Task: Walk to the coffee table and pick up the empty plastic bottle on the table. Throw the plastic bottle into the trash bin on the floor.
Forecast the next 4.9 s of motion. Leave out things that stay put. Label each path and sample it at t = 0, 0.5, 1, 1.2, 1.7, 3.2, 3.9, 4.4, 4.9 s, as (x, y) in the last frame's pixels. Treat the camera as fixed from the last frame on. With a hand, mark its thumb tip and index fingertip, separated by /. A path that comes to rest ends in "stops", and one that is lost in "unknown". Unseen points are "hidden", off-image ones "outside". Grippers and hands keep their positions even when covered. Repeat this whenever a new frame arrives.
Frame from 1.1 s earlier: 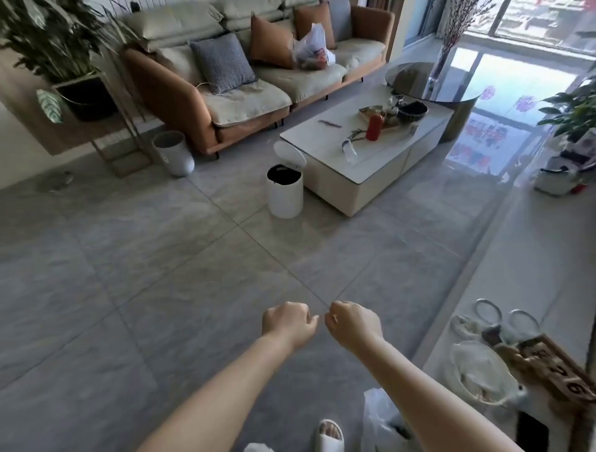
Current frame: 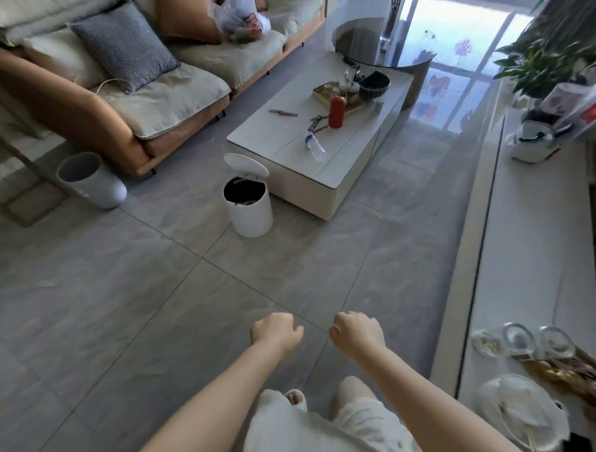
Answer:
clear plastic bottle with blue label: (315, 147) (315, 147) (315, 147) (315, 147) (315, 147) (315, 147) (311, 145) (309, 128) (281, 124)
left hand: (299, 321)/(289, 326) (312, 241)/(304, 248) (315, 187)/(308, 197) (304, 171)/(298, 180) (289, 140)/(285, 149) (298, 148)/(300, 150) (299, 152)/(299, 156) (294, 136)/(296, 138) (270, 137)/(271, 137)
right hand: (335, 323)/(341, 325) (345, 241)/(349, 244) (342, 187)/(346, 193) (334, 170)/(338, 177) (319, 139)/(322, 146) (314, 139)/(320, 138) (312, 145)/(319, 143) (313, 127)/(317, 125) (288, 120)/(292, 121)

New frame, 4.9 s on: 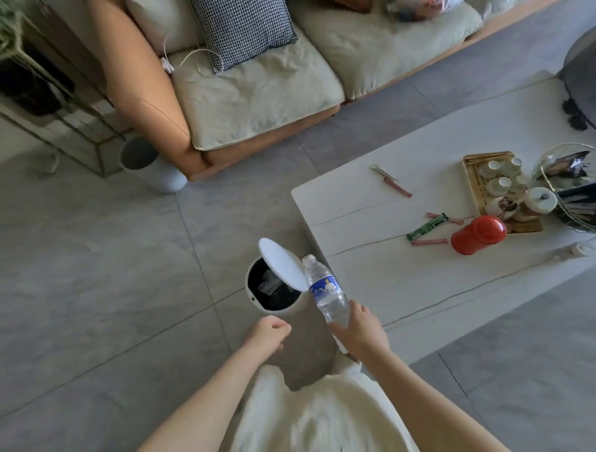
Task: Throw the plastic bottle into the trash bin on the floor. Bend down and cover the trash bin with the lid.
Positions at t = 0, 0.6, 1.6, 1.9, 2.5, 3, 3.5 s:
clear plastic bottle with blue label: (328, 295) (230, 327) (255, 301) (262, 285) hidden hidden hidden
round white trash bin lid: (283, 264) (283, 264) (283, 264) (283, 264) (271, 259) (270, 267) (270, 277)
left hand: (286, 330)/(288, 332) (168, 353)/(170, 357) (211, 323)/(211, 327) (227, 307)/(230, 312) (242, 266)/(251, 265) (242, 268)/(258, 264) (234, 296)/(247, 290)
right hand: (332, 317)/(347, 302) (220, 345)/(236, 345) (249, 299)/(250, 309) (256, 284)/(270, 293) (272, 283)/(281, 276) (271, 292)/(269, 284) (253, 314)/(256, 298)

